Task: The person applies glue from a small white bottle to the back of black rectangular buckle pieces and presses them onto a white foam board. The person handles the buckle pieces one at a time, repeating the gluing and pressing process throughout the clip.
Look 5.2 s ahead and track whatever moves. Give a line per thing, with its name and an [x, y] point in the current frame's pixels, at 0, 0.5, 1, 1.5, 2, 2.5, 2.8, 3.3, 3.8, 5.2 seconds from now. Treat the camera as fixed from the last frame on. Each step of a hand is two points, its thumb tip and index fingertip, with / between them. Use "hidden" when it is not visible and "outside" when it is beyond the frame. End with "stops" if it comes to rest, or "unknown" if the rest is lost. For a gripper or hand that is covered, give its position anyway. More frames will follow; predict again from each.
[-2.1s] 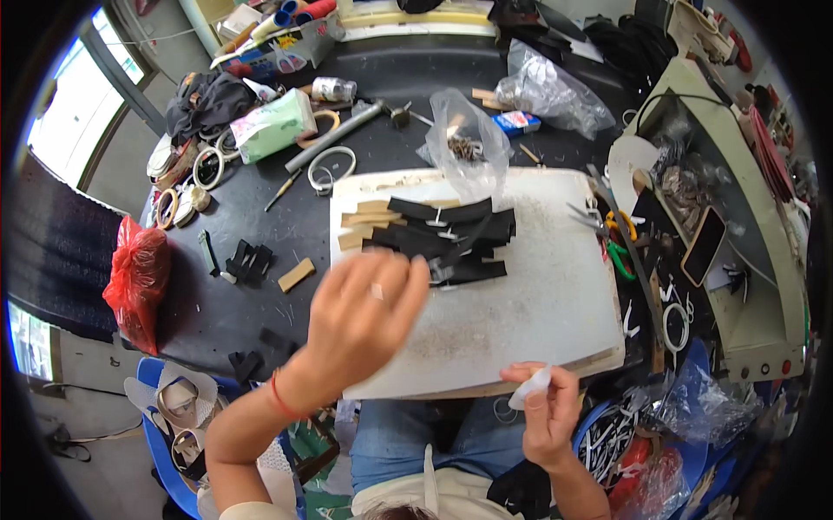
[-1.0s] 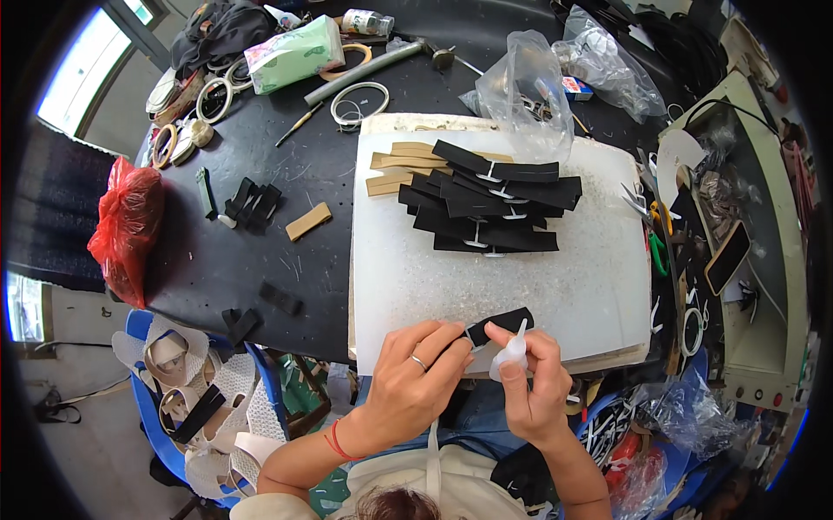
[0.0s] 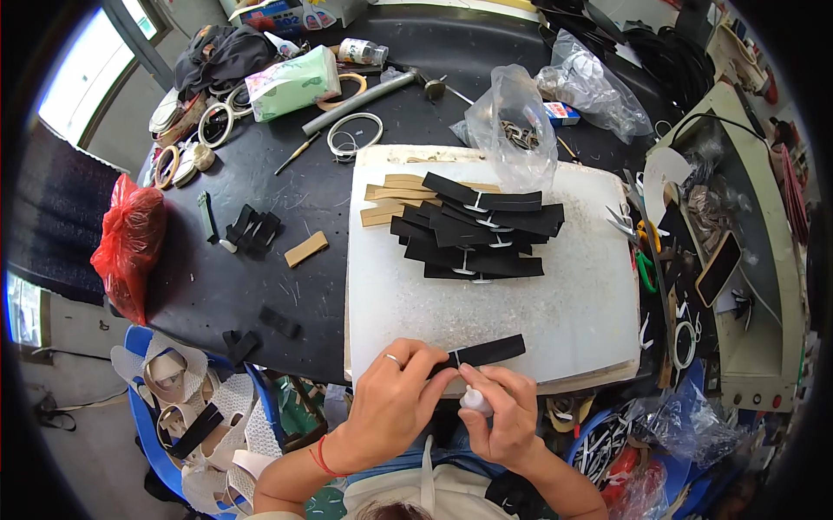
small white glue bottle: [475, 400] [466, 408] [470, 396] [520, 390] [503, 389] [539, 382] [540, 384] [493, 395] [474, 396] [552, 360]
left hand: [448, 374]/[444, 354] [447, 368]/[447, 352] [424, 387]/[424, 376] [433, 382]/[439, 366] [434, 384]/[444, 368] [432, 380]/[442, 366] [434, 379]/[444, 364] [429, 383]/[448, 364] [441, 402]/[445, 372] [318, 285]/[318, 264]
right hand: [454, 407]/[475, 378] [447, 412]/[471, 388] [451, 406]/[468, 376] [500, 398]/[518, 367] [488, 401]/[507, 370] [516, 395]/[540, 367] [533, 391]/[543, 368] [487, 398]/[492, 377] [462, 402]/[476, 378] [550, 358]/[543, 346]

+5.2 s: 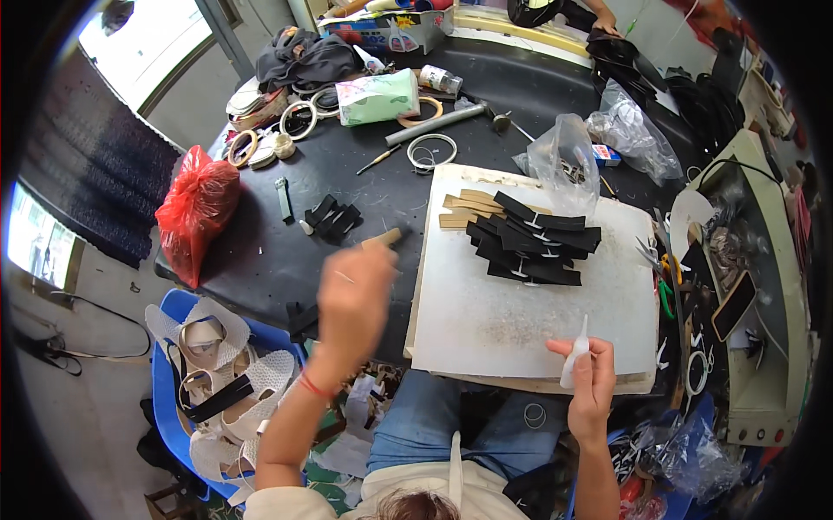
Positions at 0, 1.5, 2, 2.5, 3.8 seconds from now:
small white glue bottle: [577, 356] [514, 384] [506, 385] [510, 383] [519, 382]
black strap with metal buckle: [521, 264] [498, 346] stops
left hand: [383, 274]/[386, 255] [478, 370]/[486, 353] [480, 362]/[480, 346] [465, 386]/[454, 363] [460, 370]/[475, 353]
right hand: [576, 353]/[569, 345] [494, 392]/[511, 364] [487, 394]/[506, 365] [489, 390]/[510, 365] [507, 398]/[527, 367]

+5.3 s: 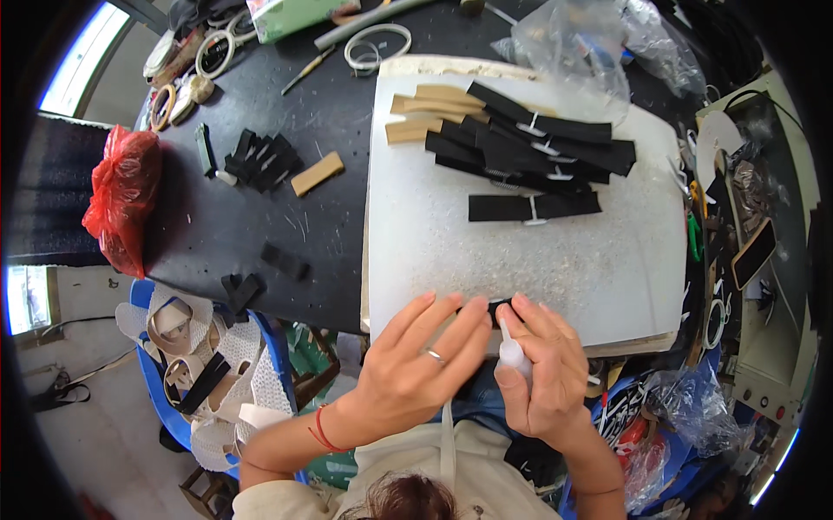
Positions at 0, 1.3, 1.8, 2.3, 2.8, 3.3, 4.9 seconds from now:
small white glue bottle: [513, 355] [574, 325] [578, 363] [524, 345] [506, 361] [489, 367] [545, 334]
black strap with metal buckle: [496, 311] [287, 175] [284, 182] stops
black strap with metal buckle: [534, 207] [534, 207] [491, 293] [492, 299] [487, 303] stops
left hand: [465, 345]/[476, 326] [276, 190]/[276, 173] [447, 323]/[476, 292] [475, 321]/[493, 285] [471, 324]/[471, 298] [462, 317]/[470, 290] [448, 326]/[462, 307]
right hand: [494, 363]/[512, 326] [577, 325]/[567, 299] [566, 364]/[574, 334] [503, 353]/[520, 314] [481, 370]/[504, 339] [467, 371]/[493, 346] [523, 351]/[551, 319]

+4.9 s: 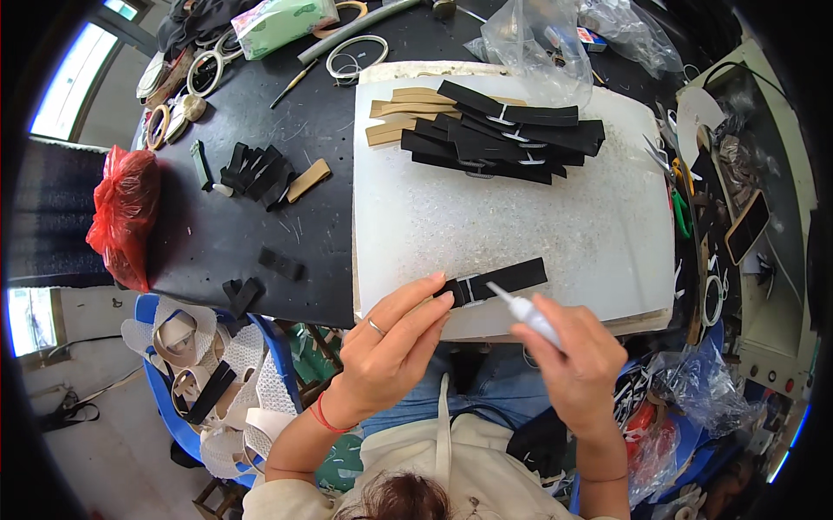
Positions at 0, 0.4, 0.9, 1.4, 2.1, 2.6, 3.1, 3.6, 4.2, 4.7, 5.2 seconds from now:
small white glue bottle: [531, 316] [505, 319] [551, 329] [516, 329] [502, 323] [501, 311] [511, 299] [550, 274] [573, 353] [522, 321] [511, 344]
left hand: [437, 314]/[446, 293] [436, 312]/[445, 293] [440, 309]/[450, 292] [440, 317]/[457, 299] [454, 342]/[456, 303] [468, 351]/[461, 290] [436, 312]/[453, 278] [464, 188]/[494, 151] [394, 335]/[384, 311] [478, 313]/[484, 264] [429, 352]/[396, 307]
right hand: [512, 335]/[536, 300] [496, 341]/[516, 304] [522, 336]/[551, 305] [500, 336]/[510, 300] [483, 338]/[496, 297] [479, 331]/[494, 290] [501, 309]/[503, 286] [544, 276]/[539, 259] [554, 367]/[565, 331] [499, 332]/[519, 300] [485, 354]/[510, 318]

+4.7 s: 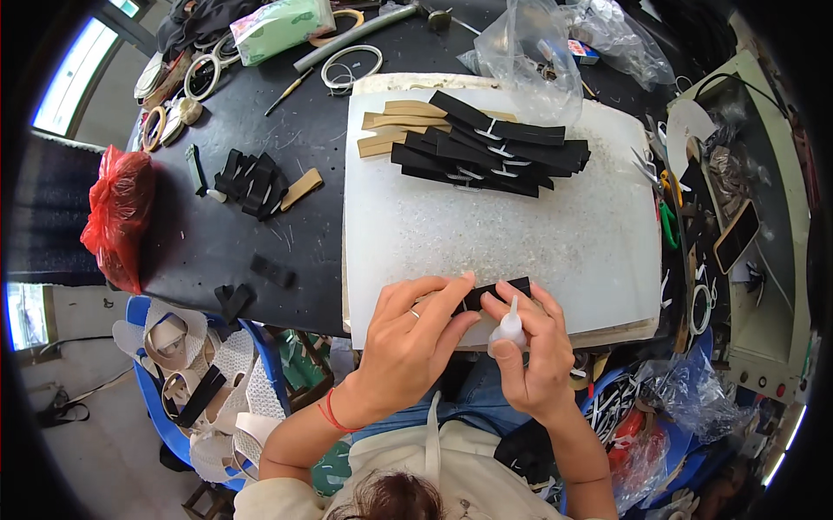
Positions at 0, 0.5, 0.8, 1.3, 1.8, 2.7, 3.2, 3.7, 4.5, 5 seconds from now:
small white glue bottle: [508, 330] [497, 353] [496, 325] [499, 317] [509, 334] [553, 319] [506, 336] [489, 343] [532, 310] [556, 298]
black strap with metal buckle: [471, 299] [466, 302] [466, 296] [467, 296] [465, 298] [466, 299] [467, 299] [476, 300] [405, 247] hidden
left hand: [465, 322]/[471, 274] [416, 360]/[385, 315] [455, 343]/[466, 313] [434, 325]/[446, 305] [436, 322]/[441, 302] [437, 322]/[443, 302] [434, 329]/[452, 302] [443, 343]/[454, 319] [371, 283]/[382, 265] [454, 170]/[476, 151]
right hand: [486, 341]/[505, 310] [471, 363]/[495, 327] [475, 337]/[491, 310] [483, 327]/[494, 295] [494, 348]/[516, 316] [538, 325]/[555, 304] [493, 342]/[505, 309] [473, 348]/[489, 315] [512, 317]/[527, 288] [550, 304]/[560, 273]

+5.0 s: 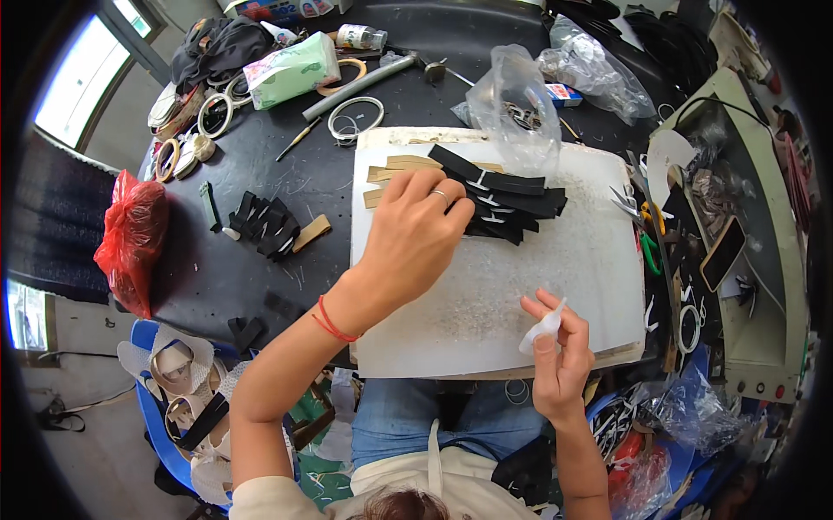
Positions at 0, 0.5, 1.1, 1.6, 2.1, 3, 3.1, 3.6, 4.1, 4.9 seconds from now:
small white glue bottle: [543, 329] [558, 385] [484, 383] [485, 384] [493, 371] [557, 364] [546, 358] [498, 370] [492, 374] [497, 361]
black strap with metal buckle: [469, 218] [459, 337] [460, 339] [461, 339] [461, 338] [460, 337] [460, 337] [464, 337] [468, 335] [473, 327]
left hand: [451, 219]/[469, 202] [417, 374]/[420, 356] [444, 357]/[446, 322] [439, 360]/[431, 317] [426, 368]/[429, 346] [406, 383]/[383, 344] [417, 393]/[390, 352] [436, 361]/[448, 341] [438, 360]/[455, 341] [428, 371]/[452, 335]
right hand: [537, 334]/[546, 307] [541, 391]/[558, 359] [462, 392]/[481, 360] [465, 391]/[483, 362] [475, 383]/[495, 352] [538, 365]/[560, 343] [535, 363]/[552, 339] [482, 378]/[497, 349] [476, 380]/[491, 348] [484, 369]/[490, 340]

